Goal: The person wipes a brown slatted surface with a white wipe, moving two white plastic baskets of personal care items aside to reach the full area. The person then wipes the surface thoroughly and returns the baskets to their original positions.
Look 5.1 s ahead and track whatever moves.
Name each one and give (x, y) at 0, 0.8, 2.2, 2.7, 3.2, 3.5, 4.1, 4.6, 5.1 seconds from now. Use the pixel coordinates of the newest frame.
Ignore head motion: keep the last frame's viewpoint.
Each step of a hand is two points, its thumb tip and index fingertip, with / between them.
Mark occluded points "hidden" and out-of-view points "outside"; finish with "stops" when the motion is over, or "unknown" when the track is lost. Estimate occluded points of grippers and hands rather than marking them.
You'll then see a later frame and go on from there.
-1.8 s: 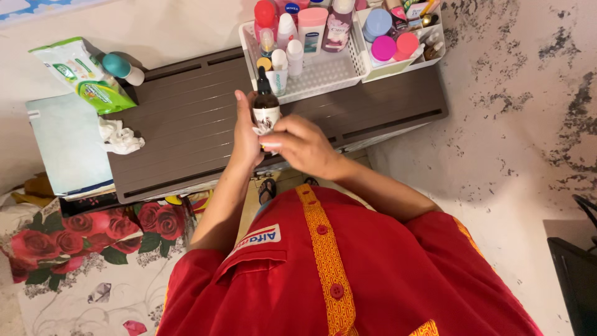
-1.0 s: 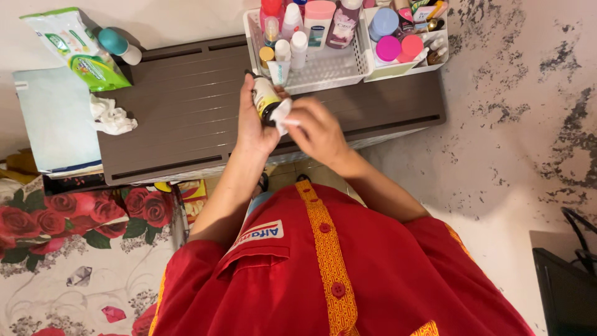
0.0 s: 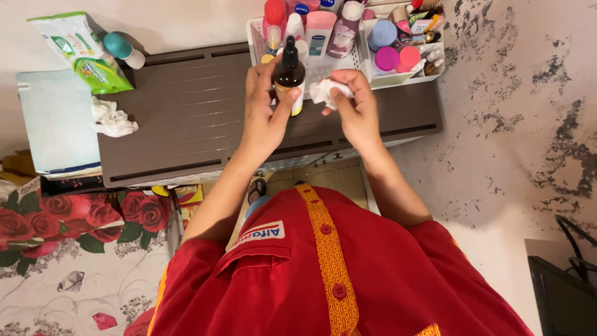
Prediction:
brown dropper bottle: (289, 78) (295, 92) (303, 97) (309, 103) (339, 67) (340, 49) (336, 37) (317, 37) (317, 37)
white roll-on bottle with teal cap: (124, 50) (124, 50) (124, 50) (124, 50) (124, 50) (124, 50) (124, 50) (118, 25) (115, 10)
white wet wipe: (326, 91) (308, 100) (308, 108) (341, 83) hidden hidden hidden (364, 48) (357, 41)
left hand: (297, 91)/(281, 55) (292, 105)/(295, 69) (298, 92)/(312, 94) (297, 88)/(316, 99) (288, 75)/(290, 52) (243, 75)/(253, 63) (217, 63)/(204, 58) (132, 36)/(108, 13) (144, 40)/(126, 22)
right hand: (333, 89)/(333, 75) (309, 102)/(306, 90) (312, 104)/(310, 93) (353, 86)/(349, 72) (332, 77)/(340, 62) (332, 60)/(346, 45) (331, 56)/(339, 39) (365, 56)/(368, 36) (355, 35)/(363, 39)

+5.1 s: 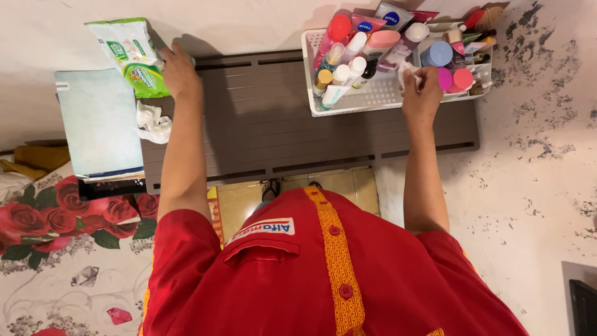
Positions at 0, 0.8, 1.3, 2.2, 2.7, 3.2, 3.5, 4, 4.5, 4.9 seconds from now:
white roll-on bottle with teal cap: (189, 60) (309, 99) (374, 120) (393, 139) (371, 112) (367, 132) (343, 112) (351, 114) (377, 136) (372, 126)
white wet wipe: (408, 77) (303, 112) (347, 109) (397, 84) (341, 115) (343, 129) (335, 122) (330, 124) (356, 107) (356, 93)
left hand: (188, 64)/(172, 47) (275, 74)/(283, 59) (341, 108)/(329, 60) (355, 133)/(350, 90) (326, 99)/(323, 76) (332, 112)/(331, 84) (313, 95)/(315, 78) (310, 94)/(330, 78) (338, 121)/(344, 92) (345, 125)/(343, 84)
right hand: (407, 72)/(414, 76) (312, 121)/(305, 97) (358, 111)/(367, 78) (406, 87)/(403, 67) (346, 128)/(360, 95) (345, 132)/(340, 106) (335, 141)/(342, 112) (333, 133)/(364, 97) (365, 119)/(366, 87) (356, 126)/(352, 103)

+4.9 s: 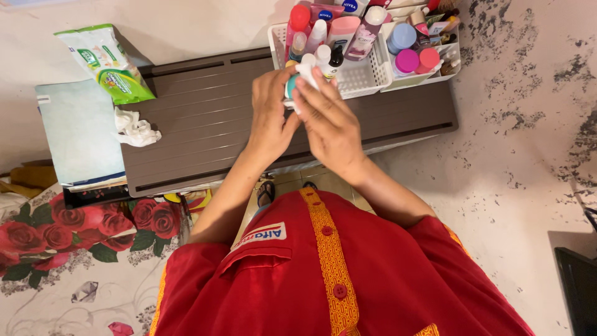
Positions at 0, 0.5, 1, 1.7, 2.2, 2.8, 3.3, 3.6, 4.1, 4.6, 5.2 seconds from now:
white roll-on bottle with teal cap: (293, 91) (297, 99) (299, 86) (286, 81) (290, 85) (274, 89) (284, 94) (282, 96) (271, 106) (285, 98) (289, 88)
white wet wipe: (306, 75) (300, 91) (301, 81) (307, 97) (307, 99) (298, 115) (311, 125) (309, 127) (290, 129) (300, 113) (302, 109)
left hand: (306, 110)/(295, 68) (306, 111)/(298, 76) (288, 87)/(290, 68) (272, 85)/(275, 64) (280, 92)/(279, 64) (250, 89)/(283, 77) (260, 87)/(297, 94) (259, 84)/(296, 92) (283, 101)/(280, 93) (270, 100)/(289, 83) (270, 87)/(295, 70)
right hand: (312, 107)/(302, 84) (304, 102)/(301, 72) (312, 88)/(312, 65) (302, 110)/(317, 67) (294, 109)/(309, 69) (292, 123)/(307, 81) (305, 124)/(303, 104) (303, 126)/(302, 110) (298, 135)/(295, 110) (307, 126)/(311, 96) (306, 120)/(311, 90)

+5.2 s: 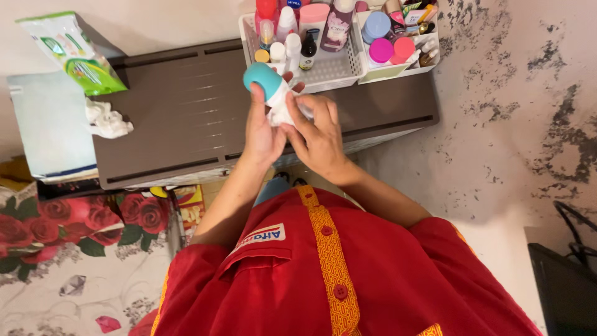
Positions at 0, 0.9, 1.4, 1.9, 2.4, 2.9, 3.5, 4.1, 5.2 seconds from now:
white roll-on bottle with teal cap: (271, 89) (278, 44) (250, 13) (261, 7) (263, 3) (252, 4) outside (255, 8) (280, 45)
white wet wipe: (283, 112) (282, 25) (277, 36) (265, 32) (266, 32) (268, 41) (285, 37) (276, 31) (292, 27)
left hand: (249, 88)/(277, 70) (291, 66)/(281, 24) (263, 16)/outside outside outside outside outside (256, 6)/outside (290, 72)/(288, 19)
right hand: (287, 123)/(291, 93) (293, 42)/(290, 11) (290, 41)/(284, 18) (269, 40)/(280, 7) (271, 44)/(281, 7) (272, 49)/(277, 17) (293, 51)/(295, 25) (281, 45)/(291, 10) (297, 34)/(297, 10)

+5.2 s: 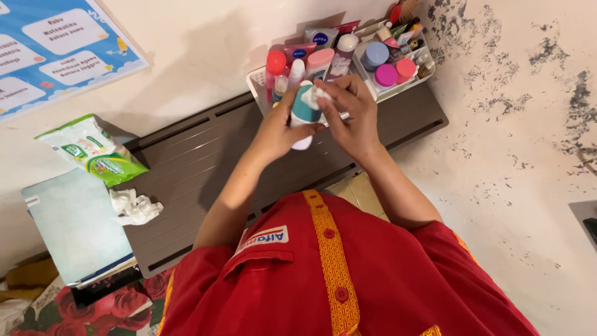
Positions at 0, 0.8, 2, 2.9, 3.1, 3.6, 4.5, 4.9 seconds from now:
white roll-on bottle with teal cap: (304, 110) (301, 97) (314, 112) (309, 109) (301, 104) (290, 102) (326, 106) (329, 95)
white wet wipe: (317, 96) (308, 100) (322, 105) (332, 99) (322, 110) (318, 106) (347, 100) (359, 118)
left hand: (319, 130)/(306, 87) (301, 102)/(303, 87) (320, 127)/(310, 98) (316, 123)/(297, 103) (311, 116)/(292, 100) (293, 110)/(281, 100) (330, 120)/(333, 86) (326, 101)/(332, 84)
right hand: (322, 100)/(319, 82) (314, 106)/(316, 78) (326, 108)/(323, 88) (339, 110)/(330, 103) (326, 116)/(327, 101) (320, 120)/(322, 93) (345, 99)/(344, 86) (358, 118)/(359, 105)

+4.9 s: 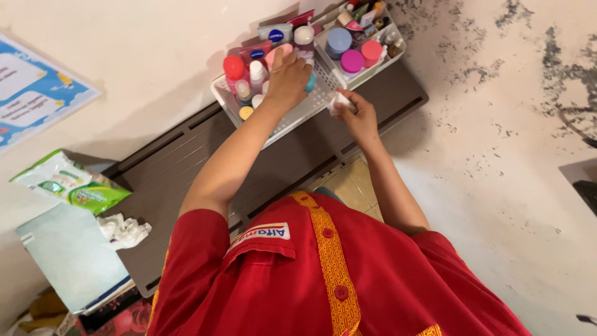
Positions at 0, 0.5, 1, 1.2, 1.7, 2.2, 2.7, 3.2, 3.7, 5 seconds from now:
white wet wipe: (340, 103) (343, 105) (292, 113) (263, 140) (212, 204) (169, 257) (156, 256) (156, 238) (148, 232) hidden
crumpled wad of used wipes: (124, 231) (124, 231) (124, 231) (124, 231) (124, 231) (124, 231) (124, 231) (79, 271) (92, 255) (95, 239)
green and white wet wipes pack: (71, 183) (71, 183) (71, 183) (71, 183) (71, 183) (71, 183) (71, 183) (71, 183) outside outside
left hand: (304, 90)/(307, 71) (308, 79)/(308, 61) (259, 127)/(254, 116) (265, 146)/(261, 137) (210, 210)/(202, 210) (163, 263)/(140, 264) (163, 259)/(128, 255) (167, 241)/(134, 227) (154, 237)/(143, 224) (122, 198)/(134, 191)
right hand: (338, 104)/(337, 90) (345, 106)/(343, 91) (288, 115)/(288, 100) (269, 138)/(257, 125) (257, 191)/(243, 184) (250, 222)/(239, 218) (191, 229)/(181, 223) (142, 189)/(146, 163) (128, 187)/(135, 161) (154, 204)/(152, 180)

